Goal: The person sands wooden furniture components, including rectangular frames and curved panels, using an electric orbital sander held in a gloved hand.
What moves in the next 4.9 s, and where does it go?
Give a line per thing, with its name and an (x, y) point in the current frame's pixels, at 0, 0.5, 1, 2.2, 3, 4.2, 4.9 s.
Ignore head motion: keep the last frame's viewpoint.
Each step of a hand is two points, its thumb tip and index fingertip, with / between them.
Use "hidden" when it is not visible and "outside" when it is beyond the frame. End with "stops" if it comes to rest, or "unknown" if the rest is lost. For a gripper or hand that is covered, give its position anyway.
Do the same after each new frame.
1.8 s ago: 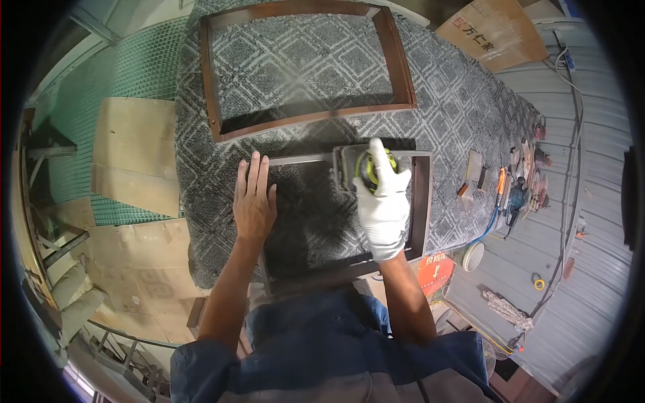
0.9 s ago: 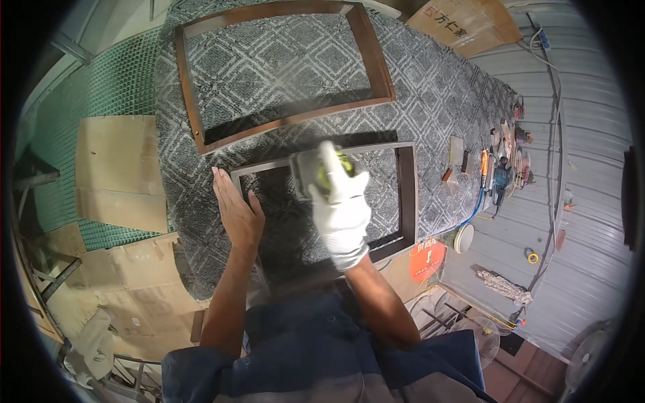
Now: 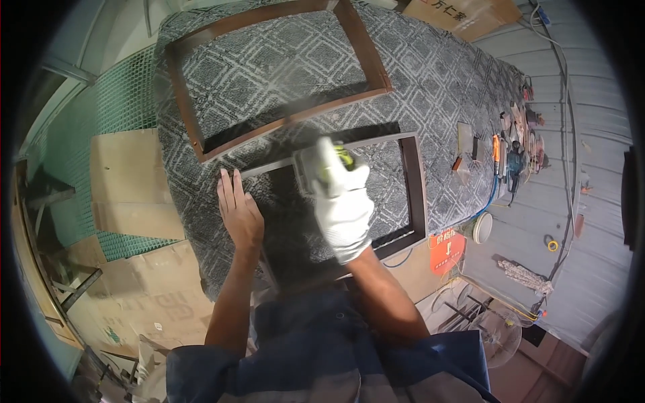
green and grey electric sander: (324, 167) (312, 169) (415, 151) (468, 220) (456, 211) (510, 207) (496, 197)
narrow dark wooden frame: (333, 205) (346, 200) (343, 204) (472, 91) (466, 76) stops
wide brown wooden frame: (274, 73) (274, 73) (274, 73) (274, 73) (264, 65) (335, 199) (337, 205)
left hand: (244, 194)/(234, 171) (255, 193)/(249, 170) (247, 193)/(233, 171) (414, 87)/(400, 93) (282, 124)/(273, 117) (404, 154)/(373, 169) (363, 175)/(362, 150)
right hand: (322, 182)/(328, 141) (311, 187)/(312, 149) (416, 158)/(434, 129) (463, 234)/(479, 218) (454, 219)/(466, 199) (509, 211)/(525, 175) (492, 208)/(494, 181)

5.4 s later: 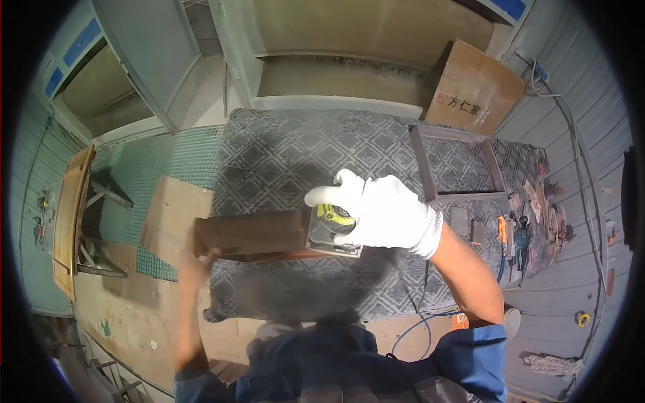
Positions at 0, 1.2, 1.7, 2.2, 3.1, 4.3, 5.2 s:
green and grey electric sander: (334, 228) (350, 226) (181, 226) (398, 217) (426, 216) (338, 233) (466, 245)
wide brown wooden frame: (272, 237) (245, 241) (276, 242) (255, 251) (306, 239) (279, 241) (357, 236)
left hand: (218, 249)/(198, 222) (227, 251)/(209, 217) (235, 251)/(216, 224) (227, 259)/(206, 220) (214, 252)/(199, 225) (218, 248)/(205, 221) (331, 253)/(334, 208)
right hand: (338, 231)/(315, 195) (364, 239)/(355, 194) (182, 225)/(179, 194) (401, 205)/(415, 181) (432, 218)/(444, 185) (343, 246)/(331, 204) (470, 255)/(472, 224)

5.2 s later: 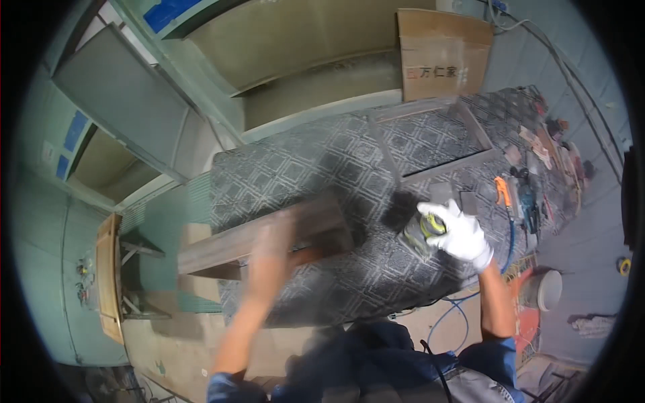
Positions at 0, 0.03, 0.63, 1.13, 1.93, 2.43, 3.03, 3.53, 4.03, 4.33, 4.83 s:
green and grey electric sander: (424, 231) (422, 234) (414, 279) (215, 334) (147, 297) (177, 328) (153, 307) (210, 343) (323, 366) (167, 316) (308, 360)
wide brown wooden frame: (267, 245) (264, 246) (269, 265) (233, 283) (249, 304) (244, 297) (264, 299) (254, 291) (264, 282) (269, 290) (262, 275)
left hand: (282, 262)/(268, 223) (300, 250)/(291, 215) (195, 232)/(192, 198) (187, 275)/(180, 265) (198, 282)/(182, 263) (194, 284)/(182, 267) (196, 292)/(188, 274) (186, 284)/(189, 275) (185, 282)/(185, 272) (193, 278)/(192, 271) (186, 272)/(185, 264)
right hand: (434, 241)/(425, 205) (431, 248)/(423, 214) (424, 307)/(448, 262) (244, 352)/(191, 304) (160, 299)/(123, 275) (202, 335)/(149, 312) (162, 313)/(132, 284) (229, 344)/(178, 321) (360, 384)/(291, 347) (176, 321)/(139, 292) (346, 371)/(274, 346)

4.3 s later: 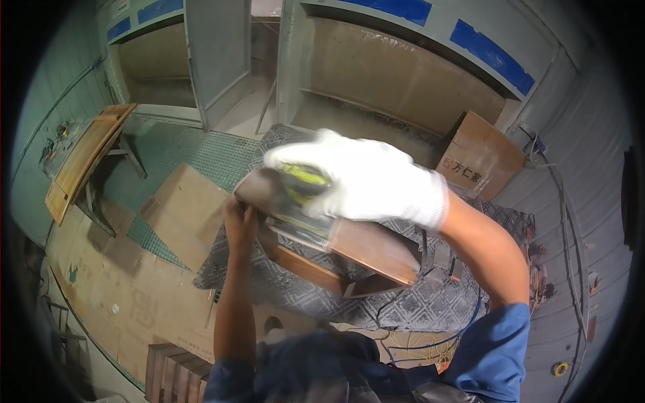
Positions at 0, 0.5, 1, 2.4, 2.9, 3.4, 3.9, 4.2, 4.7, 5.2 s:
green and grey electric sander: (303, 199) (434, 267) (470, 288) (285, 227) (224, 217) (224, 213) (366, 237) (358, 230) (247, 197) (399, 228)
wide brown wooden frame: (328, 247) (318, 235) (314, 238) (262, 241) (254, 236) (244, 234) (283, 244) (281, 245) (317, 242) (304, 249)
left hand: (252, 202)/(252, 196) (244, 194)/(241, 187) (384, 310)/(373, 276) (233, 254)/(221, 241) (245, 232)/(229, 206) (242, 232)/(230, 208) (221, 239)/(219, 215) (225, 235)/(223, 214) (229, 235)/(225, 212) (221, 233)/(222, 217)
right hand: (317, 208)/(282, 160) (446, 286)/(427, 246) (471, 301)/(485, 267) (298, 242)/(282, 208) (235, 230)/(219, 203) (232, 228)/(216, 201) (376, 252)/(364, 226) (365, 243)/(360, 210) (250, 212)/(255, 185) (403, 231)/(416, 207)

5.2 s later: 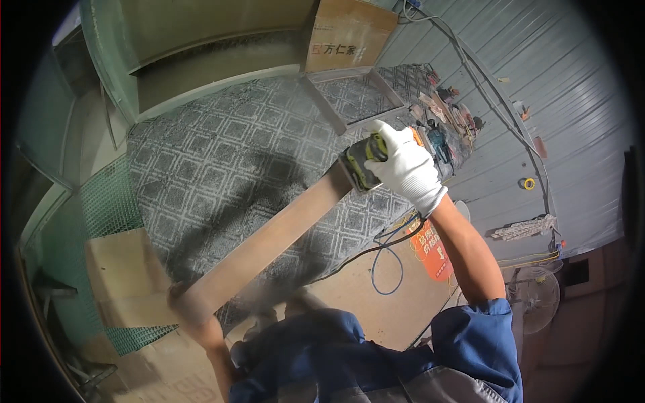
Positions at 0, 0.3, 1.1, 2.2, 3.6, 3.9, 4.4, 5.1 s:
green and grey electric sander: (367, 161) (386, 152) (392, 159) (428, 161) (338, 216) (424, 152) (451, 130) (247, 273)
wide brown wooden frame: (270, 240) (274, 234) (283, 228) (352, 154) (340, 203) (300, 210) (306, 203) (315, 205)
left hand: (192, 302)/(174, 286) (197, 307)/(178, 288) (254, 278)/(222, 248) (291, 159)/(203, 114) (253, 258)/(216, 227) (240, 262)/(221, 246) (232, 271)/(220, 267) (244, 266)/(226, 247)
right hand: (372, 162)/(372, 130) (390, 156)/(395, 122) (398, 163)/(402, 135) (434, 175)/(437, 144) (359, 217)/(285, 198) (435, 160)/(408, 128) (464, 143)/(439, 108) (264, 271)/(171, 254)

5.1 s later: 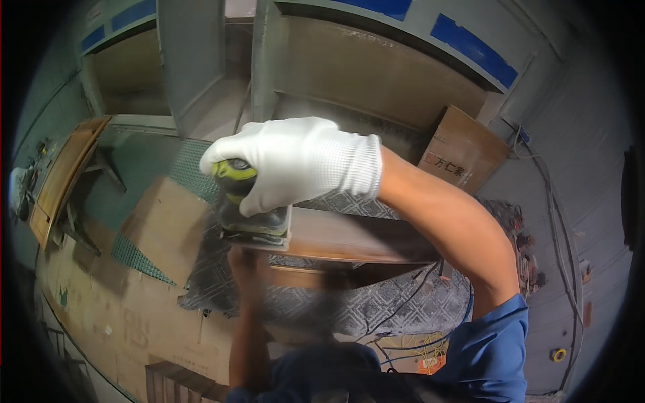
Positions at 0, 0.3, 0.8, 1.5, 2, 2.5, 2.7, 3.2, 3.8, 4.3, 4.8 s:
green and grey electric sander: (250, 201) (288, 216) (389, 244) (459, 294) (316, 289) (285, 275) (278, 273) (288, 277) (285, 285) (328, 271) (327, 274)
wide brown wooden frame: (333, 250) (348, 257) (317, 246) (329, 246) (332, 252) (324, 247) (326, 248) (329, 247) (329, 246) (329, 247) (324, 244)
left hand: (256, 249)/(256, 227) (274, 238)/(261, 208) (255, 247)/(253, 211) (244, 241)/(238, 237) (255, 276)/(253, 242) (253, 274)/(252, 234) (250, 275)/(250, 238) (247, 273)/(246, 247) (250, 271)/(250, 246) (250, 272)/(252, 257) (231, 265)/(236, 240)
right hand: (257, 204)/(230, 166) (297, 228)/(259, 177) (396, 252)/(371, 217) (459, 307)/(463, 274) (317, 296)/(330, 279) (290, 275)/(296, 257) (284, 272)/(286, 257) (294, 279)/(298, 265) (281, 290)/(284, 277) (325, 275)/(329, 266) (326, 274)/(330, 269)

